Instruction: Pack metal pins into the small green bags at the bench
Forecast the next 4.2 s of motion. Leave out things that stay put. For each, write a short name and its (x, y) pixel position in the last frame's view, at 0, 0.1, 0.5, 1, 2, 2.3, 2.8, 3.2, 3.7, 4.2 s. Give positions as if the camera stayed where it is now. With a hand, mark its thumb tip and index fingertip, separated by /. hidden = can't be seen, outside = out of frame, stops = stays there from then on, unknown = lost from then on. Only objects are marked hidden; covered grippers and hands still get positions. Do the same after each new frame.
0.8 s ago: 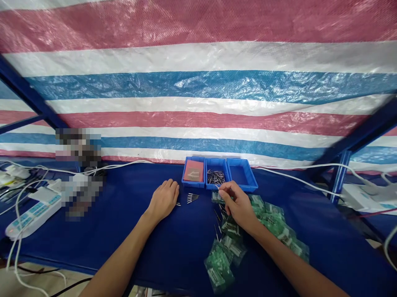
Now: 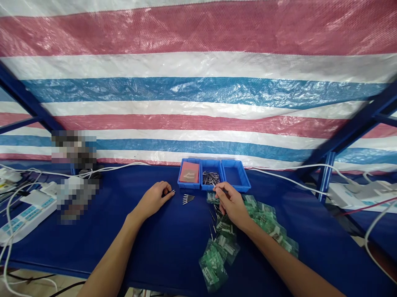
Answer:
right hand: (217, 188)/(215, 191) (217, 188)/(215, 191) (215, 189)/(216, 192) (219, 185)/(216, 189) (218, 184)/(214, 188) (212, 194)/(212, 198) (211, 215)/(216, 213) (214, 211)/(214, 214) (214, 207)/(214, 211) (214, 205)/(214, 208)

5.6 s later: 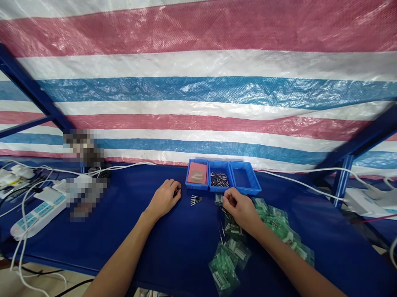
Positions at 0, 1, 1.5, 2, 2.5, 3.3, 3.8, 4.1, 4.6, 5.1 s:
thin metal pin: (224, 198) (225, 198) (221, 197) (221, 192) (222, 192) (225, 187) stops
right hand: (224, 198)/(227, 203) (224, 194)/(228, 198) (222, 195)/(227, 201) (225, 193)/(222, 192) (224, 194)/(225, 195) (228, 188)/(224, 188) stops

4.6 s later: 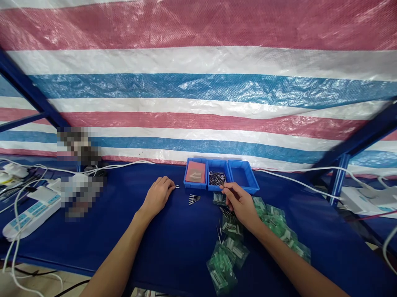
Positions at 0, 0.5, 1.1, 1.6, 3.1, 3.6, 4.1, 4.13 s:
small bunch of metal pins: (177, 186) (176, 185) (174, 182) (173, 178) stops
left hand: (173, 185)/(173, 188) (172, 185)/(172, 187) (171, 183)/(175, 181) (171, 180)/(172, 180) (170, 179)/(174, 171) stops

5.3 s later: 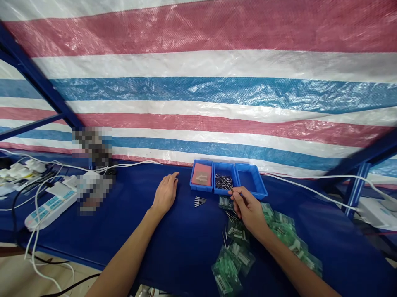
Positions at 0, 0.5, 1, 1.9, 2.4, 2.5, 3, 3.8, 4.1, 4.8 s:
right hand: (234, 192)/(229, 193) (231, 194)/(230, 195) (232, 193)/(230, 194) (231, 195)/(226, 196) (229, 195)/(229, 196) (229, 195)/(229, 196) (230, 196)/(228, 196) (231, 194)/(226, 196) (227, 197)/(226, 199) (230, 193)/(226, 199)

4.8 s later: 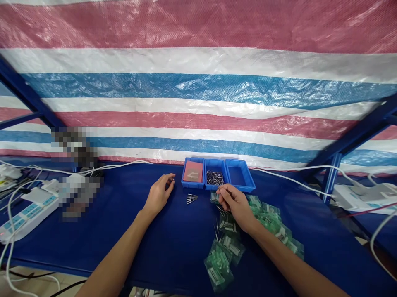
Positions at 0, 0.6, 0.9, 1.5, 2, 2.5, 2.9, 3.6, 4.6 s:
small bunch of metal pins: (172, 179) (174, 179) (174, 179) (174, 179) (175, 180) (176, 178) (183, 184) hidden hidden
left hand: (173, 182)/(176, 176) (174, 181)/(177, 176) (175, 182)/(177, 176) (175, 182)/(178, 176) (176, 182)/(179, 177) (176, 182)/(178, 176) (182, 187)/(186, 180) stops
right hand: (220, 187)/(217, 193) (223, 184)/(220, 185) (216, 197)/(222, 203) (218, 206)/(220, 208) (215, 195)/(216, 197) (218, 200)/(219, 203) (217, 197)/(218, 200) (220, 179)/(216, 179) (222, 186)/(223, 188)

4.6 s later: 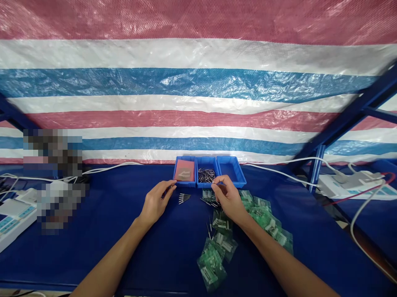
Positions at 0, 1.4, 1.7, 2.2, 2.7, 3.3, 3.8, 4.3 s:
left hand: (175, 188)/(177, 182) (174, 189)/(178, 183) (174, 189)/(178, 184) (174, 189)/(177, 184) (174, 189)/(177, 183) (174, 188)/(177, 183) (169, 186)/(171, 179) (168, 183)/(169, 177)

